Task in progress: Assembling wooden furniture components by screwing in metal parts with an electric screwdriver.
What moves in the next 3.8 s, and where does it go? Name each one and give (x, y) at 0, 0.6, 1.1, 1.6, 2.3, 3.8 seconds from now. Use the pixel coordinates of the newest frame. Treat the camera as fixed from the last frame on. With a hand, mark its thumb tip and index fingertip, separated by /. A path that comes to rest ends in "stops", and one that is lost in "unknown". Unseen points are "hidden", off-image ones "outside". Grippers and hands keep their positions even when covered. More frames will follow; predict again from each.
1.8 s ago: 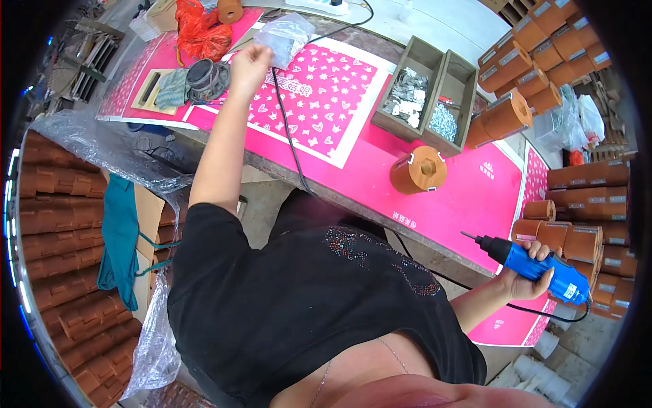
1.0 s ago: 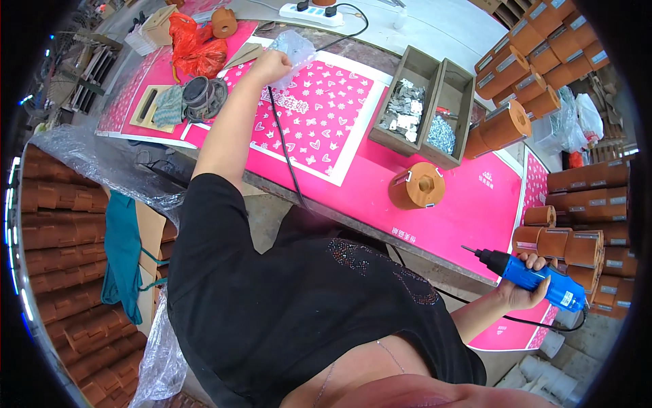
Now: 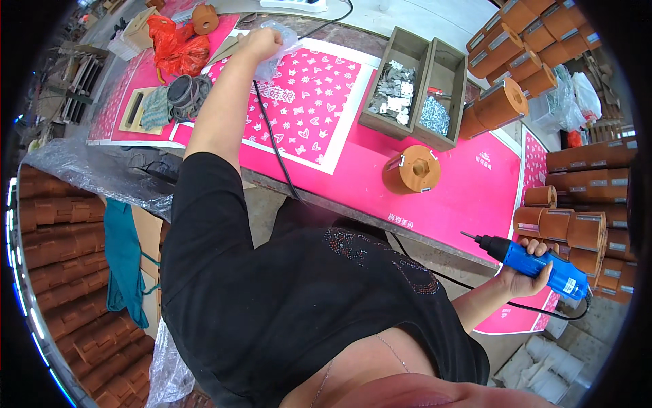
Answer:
left hand: (279, 44)/(276, 42) (274, 15)/(271, 10) (279, 41)/(281, 38) (316, 79)/(312, 72) (281, 28)/(277, 26) (262, 46)/(261, 39)

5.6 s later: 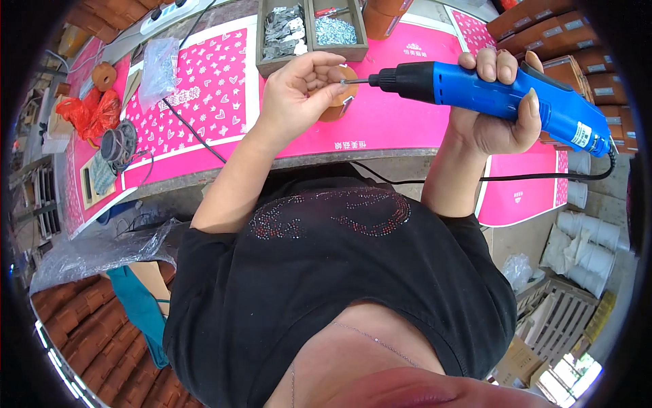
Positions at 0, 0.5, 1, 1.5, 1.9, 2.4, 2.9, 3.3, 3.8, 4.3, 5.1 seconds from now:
blue electric screwdriver: (499, 97) (499, 101) (498, 112) (495, 115) (522, 121) (526, 131) (528, 135) (533, 139) (518, 123) (499, 102) (439, 21)
small silver screw: (343, 82) (346, 93) (354, 125) (357, 119) (384, 99) (401, 103) (405, 105) (410, 105) (386, 109) (359, 103) (310, 81)
left hand: (340, 87)/(343, 60) (339, 99)/(345, 70) (351, 127)/(356, 108) (353, 124)/(356, 102) (292, 43)/(293, 34) (283, 28)/(278, 26) (279, 33)/(280, 31) (281, 36)/(285, 34) (313, 72)/(307, 67) (313, 80)/(310, 76) (315, 78)/(308, 80)
right hand: (535, 111)/(535, 55) (539, 118)/(537, 51) (497, 145)/(512, 29) (512, 128)/(524, 58) (545, 131)/(552, 86) (551, 140)/(559, 102) (557, 147)/(565, 110) (562, 150)/(570, 117) (549, 133)/(553, 90) (531, 104)/(530, 57) (375, 17)/outside

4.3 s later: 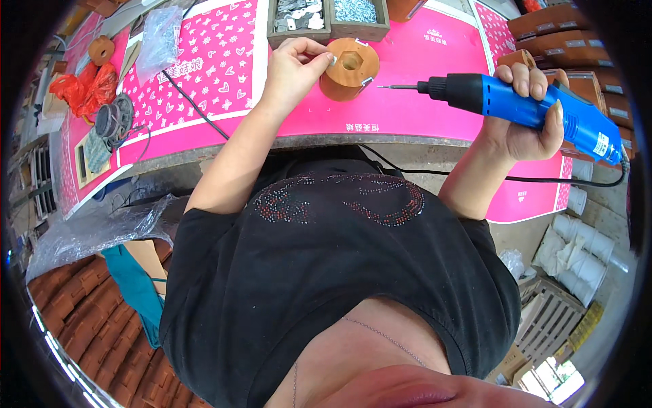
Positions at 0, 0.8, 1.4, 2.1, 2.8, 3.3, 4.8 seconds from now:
blue electric screwdriver: (528, 108) (484, 16) outside outside outside outside (570, 122)
small silver screw: (381, 87) (334, 57) (330, 57) hidden hidden hidden hidden
left hand: (329, 56)/(325, 52) (330, 54)/(322, 56) (329, 56)/(321, 55) (339, 63)/(338, 57) (340, 62)/(338, 59) (342, 65)/(335, 57) (347, 8)/(355, 7)
right hand: (558, 116)/(564, 71) outside outside outside outside outside (584, 127)/(599, 92)

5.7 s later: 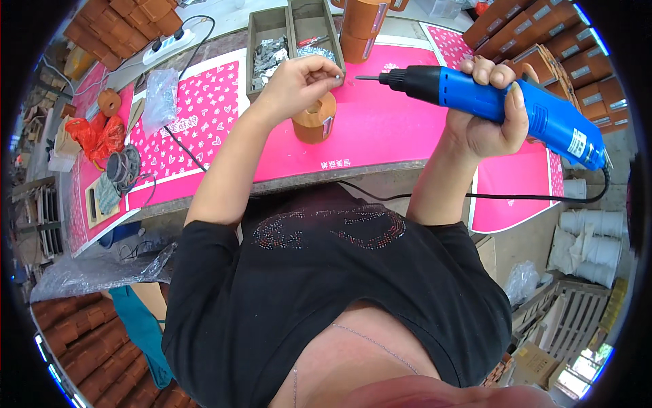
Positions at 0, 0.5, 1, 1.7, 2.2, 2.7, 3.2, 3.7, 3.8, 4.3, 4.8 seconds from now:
blue electric screwdriver: (499, 104) (481, 106) (463, 130) (466, 104) (467, 110) (470, 106) (484, 111) (482, 115) (481, 116) (475, 114) (446, 87)
small silver screw: (339, 78) (334, 101) (342, 135) (336, 119) (342, 120) (336, 111) (347, 110) (348, 112) (347, 115) (341, 119) (322, 114)
left hand: (338, 83)/(338, 77) (329, 107)/(333, 101) (337, 140)/(337, 136) (339, 127)/(347, 117) (337, 124)/(340, 119) (336, 91)/(338, 70) (273, 74)/(269, 64) (322, 118)/(313, 102) (325, 121)/(316, 108) (334, 124)/(322, 114) (331, 124)/(321, 114)
right hand: (518, 101)/(529, 64) (496, 102)/(513, 49) (470, 161)/(492, 58) (490, 106)/(483, 56) (486, 113)/(488, 56) (477, 106)/(483, 58) (501, 116)/(505, 66) (501, 115)/(505, 68) (498, 114)/(502, 67) (490, 112)/(494, 65) (422, 84)/(432, 40)

